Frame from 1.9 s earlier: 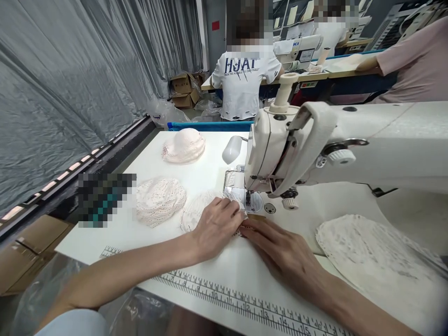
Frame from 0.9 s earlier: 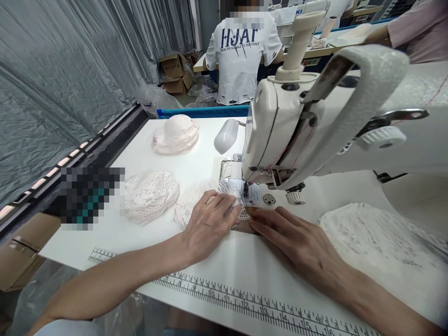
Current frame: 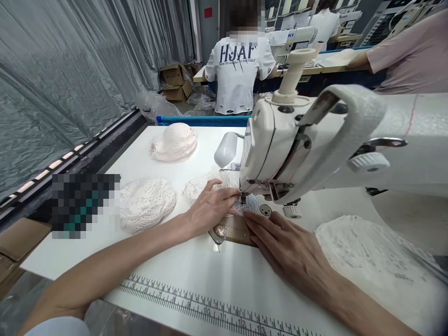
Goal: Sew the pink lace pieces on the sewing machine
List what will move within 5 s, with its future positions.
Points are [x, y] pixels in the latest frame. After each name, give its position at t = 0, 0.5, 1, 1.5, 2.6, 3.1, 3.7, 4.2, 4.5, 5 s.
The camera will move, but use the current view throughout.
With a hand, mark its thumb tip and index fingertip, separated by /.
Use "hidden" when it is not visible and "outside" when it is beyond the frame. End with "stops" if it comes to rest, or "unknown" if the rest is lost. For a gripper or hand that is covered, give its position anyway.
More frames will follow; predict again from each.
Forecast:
pale pink lace cup piece: [214, 191] [214, 192] [214, 191] [216, 185] outside [363, 268] stops
pale pink lace cup piece: hidden hidden hidden hidden [316, 283] [199, 328] [206, 316] outside outside outside
left hand: [238, 206]/[241, 205] [236, 214]/[243, 216] [237, 216]/[241, 218] [231, 203]/[240, 203] outside outside [183, 276]/[194, 260] [217, 275]/[210, 239] [220, 302]/[214, 291] outside/[209, 316]

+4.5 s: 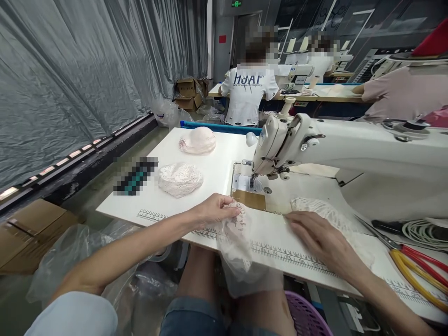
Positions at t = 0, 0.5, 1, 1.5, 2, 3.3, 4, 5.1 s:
pale pink lace cup piece: [238, 243] [247, 237] [251, 241] [242, 246] [243, 265] [255, 217] [258, 206] [260, 193]
left hand: [249, 213]/[241, 217] [252, 212]/[243, 217] [255, 217]/[252, 214] [255, 216]/[237, 223] [258, 243]/[246, 252] [252, 199]/[238, 203] [247, 194]/[250, 197] [253, 201]/[250, 203]
right hand: [294, 225]/[287, 218] [273, 214]/[264, 216] [269, 212]/[269, 209] [261, 237]/[264, 227] [263, 262]/[262, 267] [267, 202]/[280, 218] [266, 194]/[265, 194] [254, 217]/[259, 202]

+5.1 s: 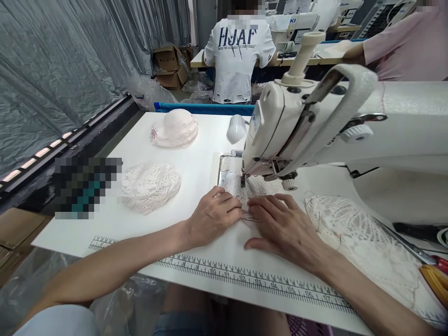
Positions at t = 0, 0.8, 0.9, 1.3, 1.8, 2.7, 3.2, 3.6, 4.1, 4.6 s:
pale pink lace cup piece: [251, 201] [253, 201] [253, 200] [253, 198] [252, 198] [250, 189] [246, 180] [246, 180] [248, 176] [217, 207]
left hand: [242, 213]/[238, 214] [245, 208]/[244, 208] [246, 212]/[244, 213] [240, 210]/[240, 218] [239, 209]/[242, 215] [245, 205]/[245, 204] [240, 191]/[242, 189] [239, 197]/[244, 199] [233, 185]/[240, 186] [195, 234]/[204, 239]
right hand: [243, 240]/[250, 213] [256, 214]/[255, 212] [256, 216]/[255, 211] [258, 219]/[254, 220] [259, 218]/[250, 221] [250, 219]/[251, 203] [249, 213]/[250, 191] [252, 216]/[251, 198] [255, 205]/[253, 191] [254, 220]/[244, 218]

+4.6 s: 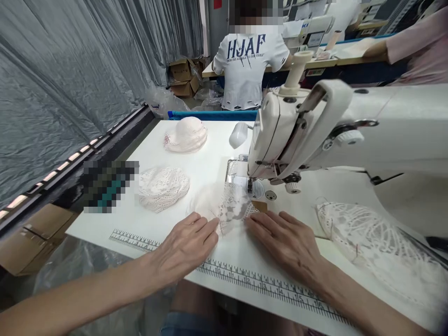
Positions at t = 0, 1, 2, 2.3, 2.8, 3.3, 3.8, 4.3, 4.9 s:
pale pink lace cup piece: [223, 209] [217, 222] [219, 222] [219, 223] [220, 223] [225, 211] [224, 191] [223, 181] [223, 179]
left hand: [201, 233]/[209, 240] [238, 198]/[240, 191] [234, 192]/[241, 191] [234, 192]/[241, 190] [233, 191]/[241, 191] [232, 188]/[243, 185] [242, 189]/[245, 189] [244, 199]/[250, 202] [242, 199]/[247, 204]
right hand: [258, 224]/[249, 222] [264, 218]/[252, 216] [259, 212]/[251, 207] [258, 212]/[250, 204] [259, 212]/[249, 203] [258, 220]/[253, 211] [251, 218]/[251, 204] [254, 220]/[252, 211] [254, 219]/[251, 207]

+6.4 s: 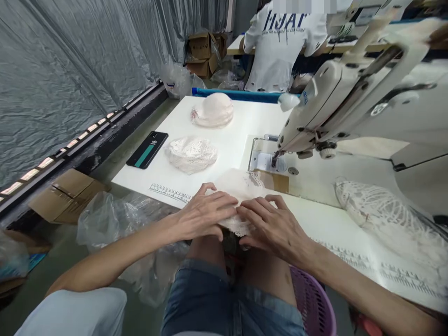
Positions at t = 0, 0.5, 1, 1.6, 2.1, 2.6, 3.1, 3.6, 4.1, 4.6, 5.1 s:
pale pink lace cup piece: [239, 198] [249, 247] [263, 265] [306, 212] [301, 186] [299, 179] [298, 177] [301, 176] [302, 177] [302, 178] [301, 187]
left hand: [230, 233]/[238, 214] [244, 259]/[246, 249] [268, 268]/[263, 258] [273, 184]/[273, 191] [267, 169]/[277, 171] [266, 170]/[276, 171] [267, 174]/[276, 177] [271, 168]/[277, 174] [272, 172]/[276, 176] stops
right hand: [239, 235]/[238, 212] [256, 251]/[267, 262] [263, 281]/[272, 281] [312, 203]/[303, 207] [293, 175]/[292, 168] [293, 171]/[286, 161] [288, 195]/[281, 191] [293, 194]/[282, 196] [288, 198]/[282, 200] [296, 187]/[285, 182] [291, 170]/[284, 174]

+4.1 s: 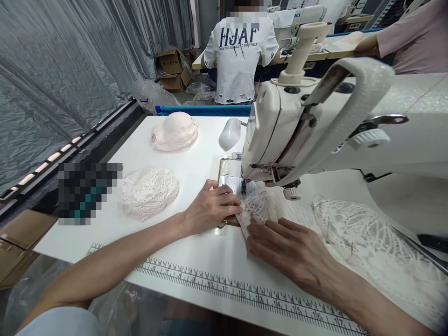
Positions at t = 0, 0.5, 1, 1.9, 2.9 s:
pale pink lace cup piece: [270, 210] [269, 213] [271, 223] [273, 221] [267, 204]
left hand: [237, 206]/[243, 209] [240, 208]/[245, 207] [237, 208]/[245, 211] [237, 212]/[247, 214] [229, 190]/[245, 195]
right hand: [258, 244]/[252, 245] [262, 232]/[251, 223] [258, 201]/[254, 202] [256, 196]/[260, 195] [259, 206]/[258, 196]

